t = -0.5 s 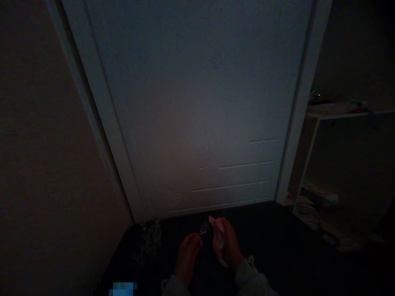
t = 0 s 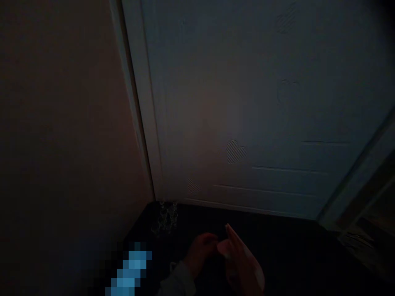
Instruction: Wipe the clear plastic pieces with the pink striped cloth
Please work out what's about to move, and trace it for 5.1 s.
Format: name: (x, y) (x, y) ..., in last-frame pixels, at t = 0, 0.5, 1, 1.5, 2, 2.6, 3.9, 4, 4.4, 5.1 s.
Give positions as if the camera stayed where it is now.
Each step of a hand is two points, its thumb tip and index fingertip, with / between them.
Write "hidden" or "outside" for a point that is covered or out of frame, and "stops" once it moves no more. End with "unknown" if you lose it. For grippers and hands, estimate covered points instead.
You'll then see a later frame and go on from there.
right hand: (228, 240)/(228, 231) (227, 251)/(226, 233) (226, 243)/(227, 239) (226, 244)/(230, 242) (230, 240)/(229, 237) (230, 239)/(229, 238) (241, 232)/(234, 234) (237, 233)/(233, 230) (230, 239)/(227, 238) (230, 239)/(228, 234)

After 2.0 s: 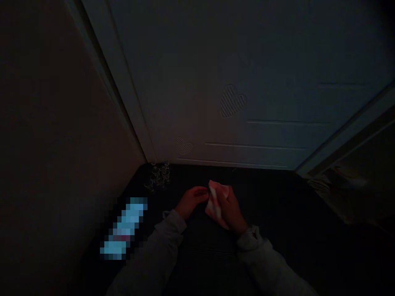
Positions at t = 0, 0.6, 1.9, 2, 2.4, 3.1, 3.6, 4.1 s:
right hand: (216, 190)/(216, 188) (217, 189)/(216, 189) (228, 182)/(221, 185) (223, 184)/(220, 182) (217, 189)/(214, 189) stops

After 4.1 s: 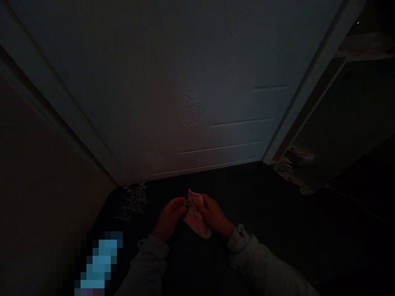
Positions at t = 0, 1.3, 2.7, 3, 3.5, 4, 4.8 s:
right hand: (194, 201)/(192, 199) (190, 207)/(188, 205) (196, 197)/(192, 194) (193, 198)/(190, 195) (194, 198)/(191, 194) (190, 205)/(189, 202) (187, 212)/(186, 210)

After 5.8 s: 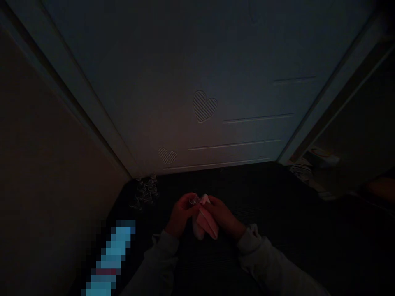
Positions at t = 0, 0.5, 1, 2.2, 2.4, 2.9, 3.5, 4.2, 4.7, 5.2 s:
pink striped cloth: (204, 218) (204, 217) (206, 219) (204, 219) (204, 220) (204, 219) (203, 222) (207, 210) (204, 219) (204, 218)
right hand: (199, 201)/(196, 199) (199, 201)/(195, 199) (198, 202)/(196, 200) (197, 208)/(194, 208) (196, 210)/(195, 209) (198, 205)/(195, 203) (196, 208)/(193, 206) (203, 199)/(201, 196) (197, 206)/(195, 205) (198, 205)/(196, 203)

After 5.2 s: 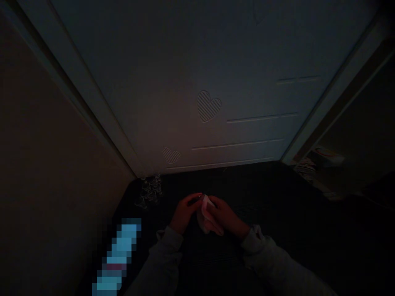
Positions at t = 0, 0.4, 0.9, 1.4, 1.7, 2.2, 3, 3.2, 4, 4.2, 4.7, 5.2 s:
pink striped cloth: (208, 216) (208, 216) (207, 217) (207, 217) (207, 217) (205, 214) (207, 220) (207, 221) (206, 216) (207, 215) (209, 204) (211, 207)
right hand: (202, 203)/(200, 202) (202, 203)/(200, 202) (201, 205)/(199, 204) (205, 204)/(201, 200) (205, 202)/(201, 195) (203, 202)/(200, 200) (199, 208)/(199, 207) (199, 208)/(198, 209) (201, 208)/(201, 207) (202, 206)/(201, 204) (205, 200)/(203, 192) (207, 195)/(206, 190)

